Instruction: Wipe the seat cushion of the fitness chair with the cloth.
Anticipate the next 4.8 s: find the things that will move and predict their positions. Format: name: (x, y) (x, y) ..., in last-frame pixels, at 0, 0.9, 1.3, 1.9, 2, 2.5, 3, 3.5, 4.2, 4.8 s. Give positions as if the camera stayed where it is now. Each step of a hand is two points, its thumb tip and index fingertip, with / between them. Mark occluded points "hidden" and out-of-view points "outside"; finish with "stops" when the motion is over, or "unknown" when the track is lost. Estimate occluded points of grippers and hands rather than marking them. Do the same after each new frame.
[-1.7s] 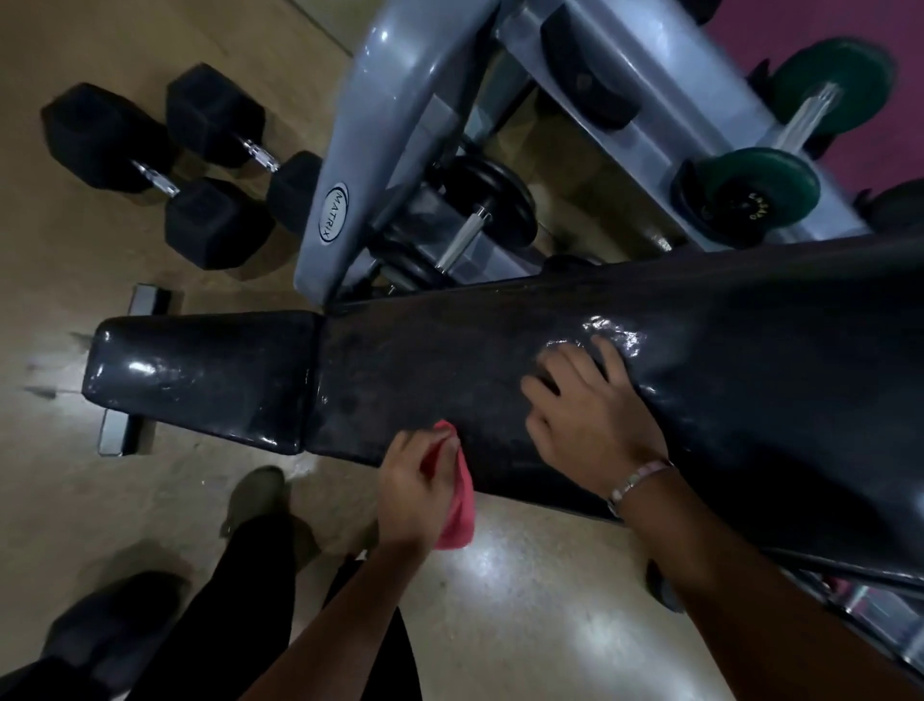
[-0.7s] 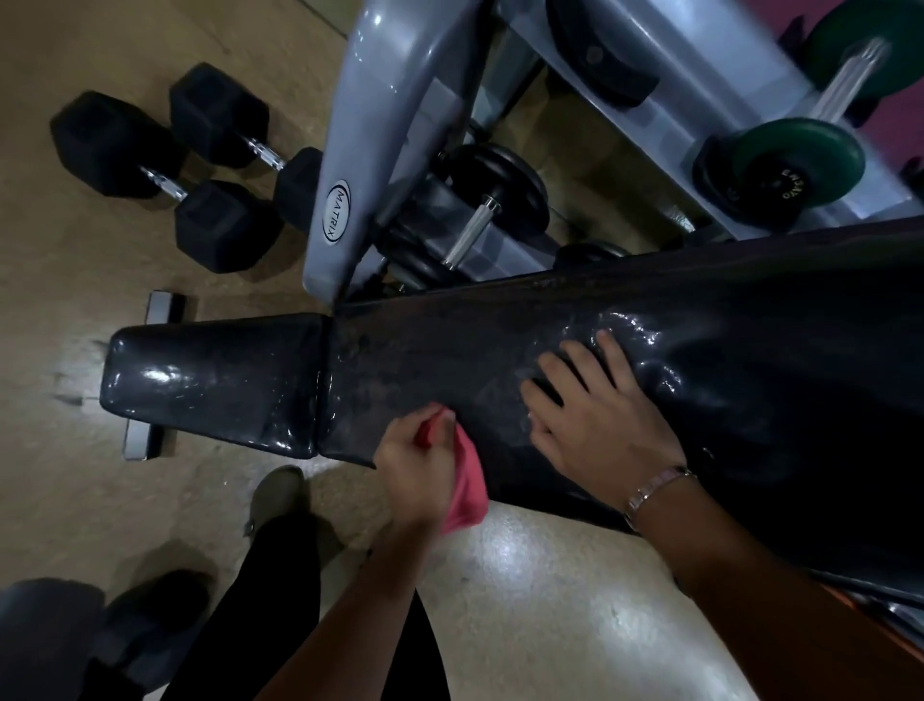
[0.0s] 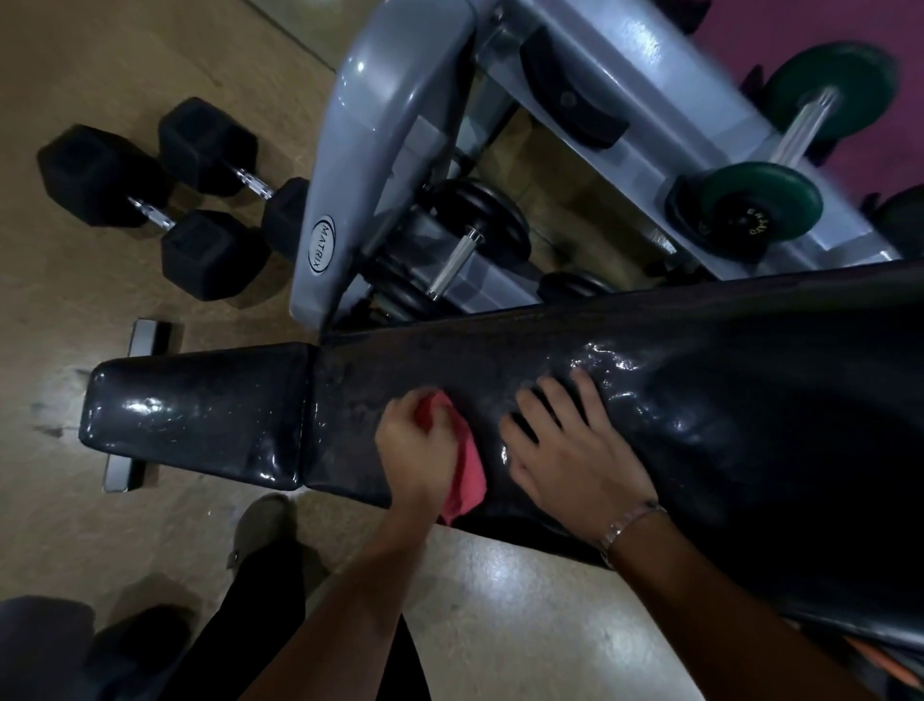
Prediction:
pink cloth: (461, 457) (510, 364) (532, 357) (486, 435) (482, 477) (448, 522) (448, 533) (446, 511) (415, 512) (405, 520)
left hand: (439, 402)/(443, 392) (514, 317)/(522, 306) (536, 328)/(552, 311) (477, 390)/(485, 372) (473, 432)/(482, 411) (439, 489)/(446, 464) (434, 496)/(439, 475) (425, 473)/(430, 453) (393, 472)/(396, 457) (387, 487)/(390, 471)

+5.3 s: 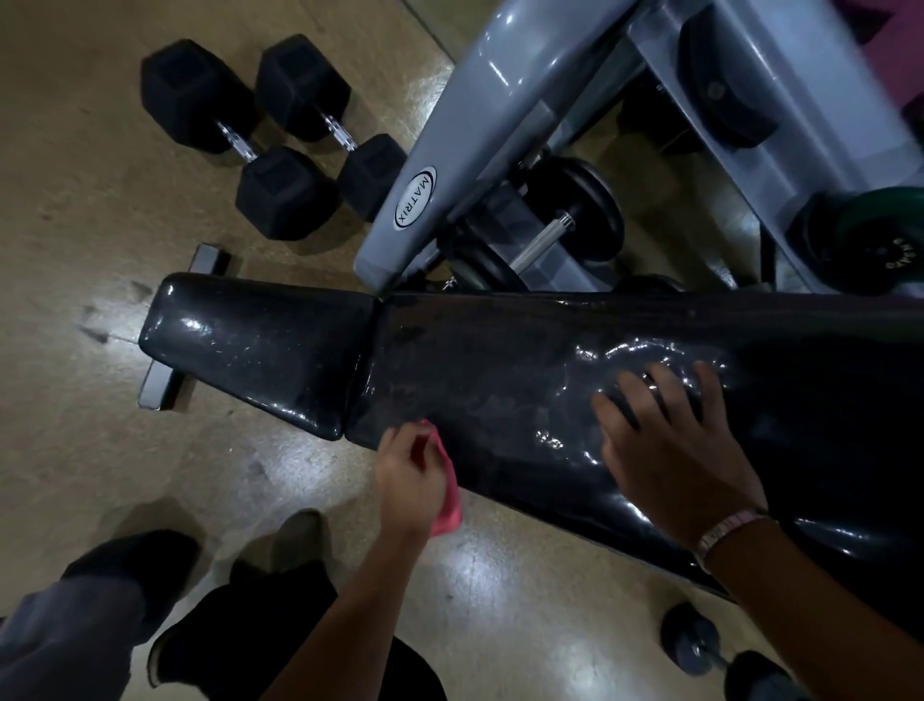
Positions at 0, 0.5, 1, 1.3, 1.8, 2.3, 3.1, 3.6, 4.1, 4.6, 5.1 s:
pink cloth: (443, 478) (475, 422) (509, 402) (495, 382) (504, 376) (491, 371) (481, 440) (410, 456) (403, 462) (416, 440) (436, 397)
left hand: (429, 446)/(434, 432) (461, 379)/(469, 368) (500, 361)/(507, 352) (484, 336)/(490, 329) (499, 336)/(504, 329) (489, 328)/(494, 319) (480, 403)/(490, 389) (399, 422)/(402, 406) (387, 424)/(389, 410) (404, 406)/(409, 394) (425, 353)/(431, 346)
right hand: (618, 433)/(617, 389) (617, 436)/(614, 389) (611, 434)/(605, 392) (610, 434)/(602, 392) (607, 434)/(601, 392) (608, 432)/(601, 389) (581, 423)/(581, 398) (490, 398)/(491, 372) (494, 403)/(492, 372) (492, 397)/(491, 369) (489, 394)/(492, 362)

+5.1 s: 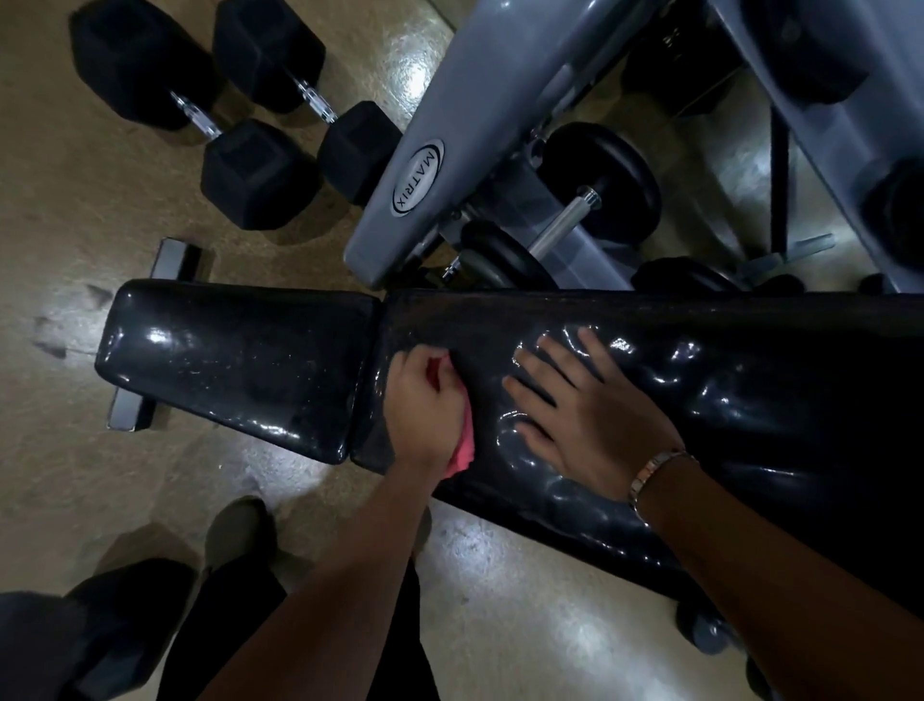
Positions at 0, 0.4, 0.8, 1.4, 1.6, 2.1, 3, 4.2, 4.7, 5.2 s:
pink cloth: (459, 419) (462, 419) (475, 392) (495, 370) (489, 360) (482, 411) (422, 498) (429, 407) (405, 418) (423, 380)
left hand: (442, 367)/(449, 358) (441, 367)/(448, 357) (464, 337)/(470, 329) (490, 319)/(498, 313) (466, 307)/(473, 306) (468, 372)/(475, 361) (402, 465)/(406, 449) (421, 373)/(429, 361) (387, 379)/(388, 368) (414, 350)/(416, 336)
right hand: (526, 418)/(524, 375) (526, 416)/(527, 377) (525, 414)/(528, 379) (524, 413)/(527, 378) (524, 414)/(525, 376) (524, 413)/(528, 376) (524, 410)/(527, 372) (522, 408)/(523, 368) (483, 418)/(480, 392) (449, 411)/(443, 381)

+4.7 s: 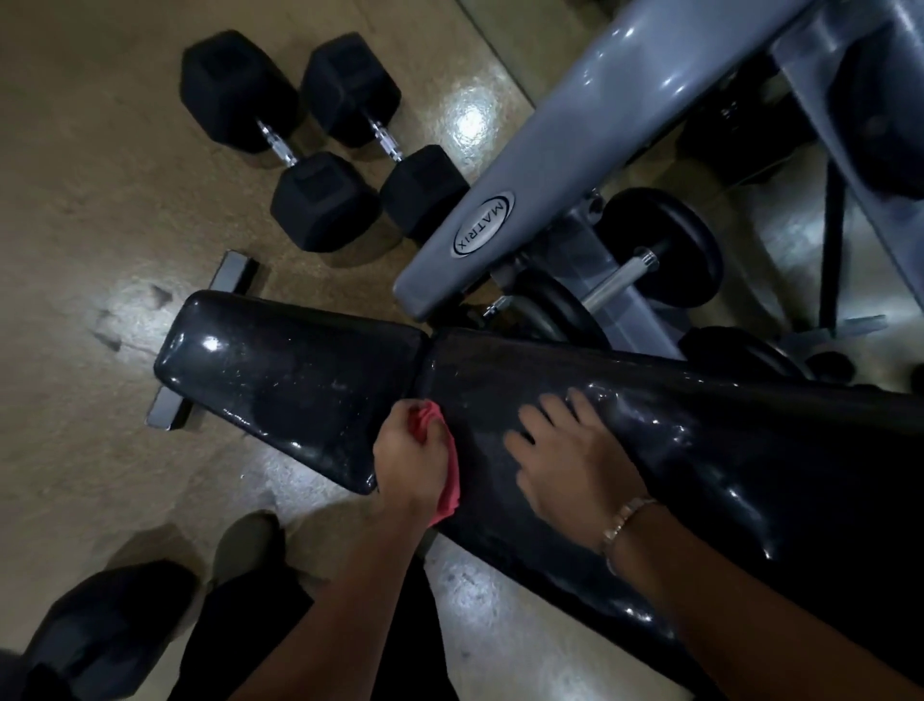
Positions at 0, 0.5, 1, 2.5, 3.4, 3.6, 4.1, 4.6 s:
pink cloth: (445, 460) (468, 424) (469, 404) (478, 398) (461, 393) (468, 412) (431, 452) (413, 493)
left hand: (431, 418)/(434, 406) (462, 392)/(465, 378) (464, 372)/(467, 355) (472, 365)/(479, 353) (444, 358)/(452, 349) (458, 378)/(465, 364) (416, 416)/(424, 404) (400, 453)/(406, 441)
right hand: (527, 472)/(526, 445) (491, 459)/(487, 427) (504, 466)/(500, 429) (525, 438)/(520, 415) (514, 435)/(511, 407) stops

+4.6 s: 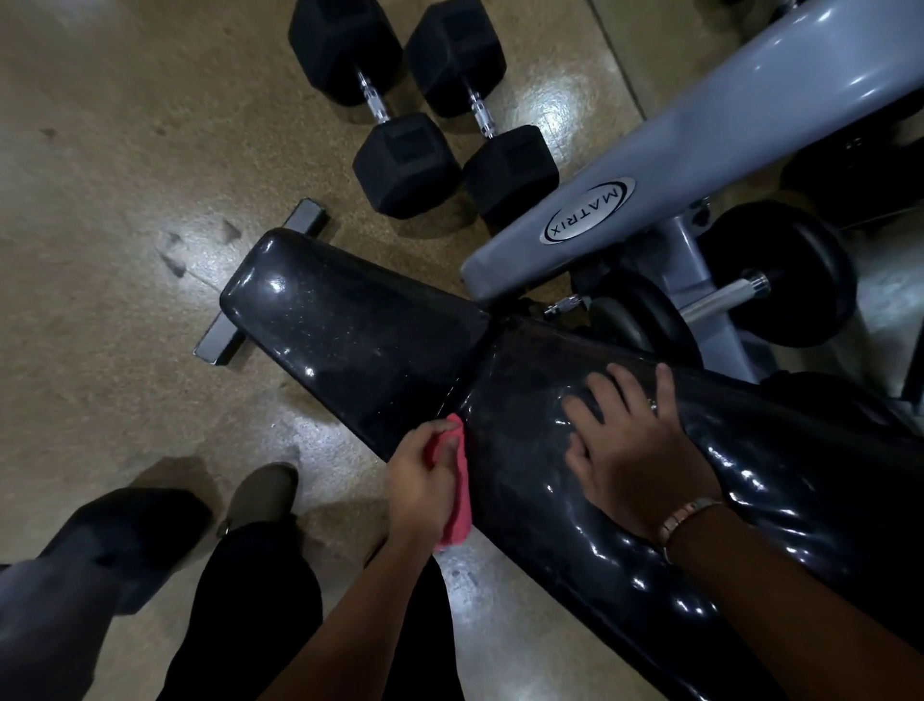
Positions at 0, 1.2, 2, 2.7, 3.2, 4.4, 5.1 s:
pink cloth: (456, 481) (457, 460) (487, 425) (515, 382) (520, 375) (394, 434) (414, 447)
left hand: (450, 437)/(459, 425) (455, 415)/(461, 404) (473, 368)/(482, 363) (503, 333)/(503, 327) (519, 347)/(527, 324) (372, 466)/(408, 448) (418, 453)/(440, 433)

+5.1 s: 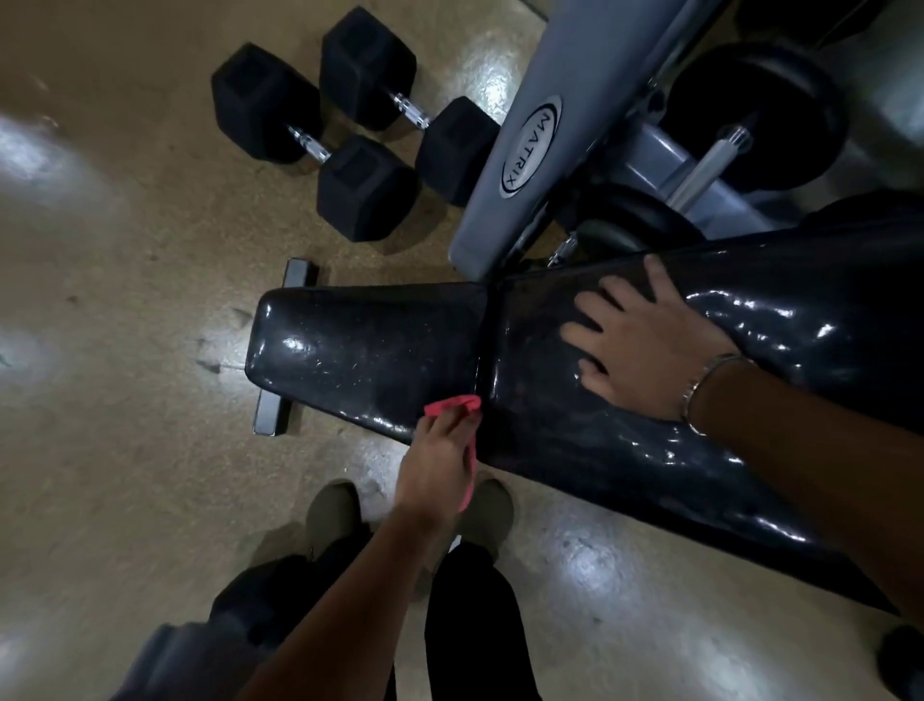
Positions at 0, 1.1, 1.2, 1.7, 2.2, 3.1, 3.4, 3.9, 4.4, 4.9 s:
pink cloth: (462, 435) (451, 446) (432, 438) (409, 428) (413, 434) (359, 407) (329, 404) (312, 407) (274, 388) (289, 343)
left hand: (466, 438)/(481, 413) (458, 446)/(470, 415) (430, 430)/(442, 403) (410, 424)/(424, 398) (411, 437)/(428, 406) (358, 398)/(375, 374) (321, 395)/(341, 373) (308, 397)/(326, 380) (264, 370)/(283, 349) (273, 316)/(294, 301)
right hand: (593, 367)/(589, 334) (498, 442)/(499, 403) (500, 442)/(500, 404) (493, 438)/(494, 400) stops

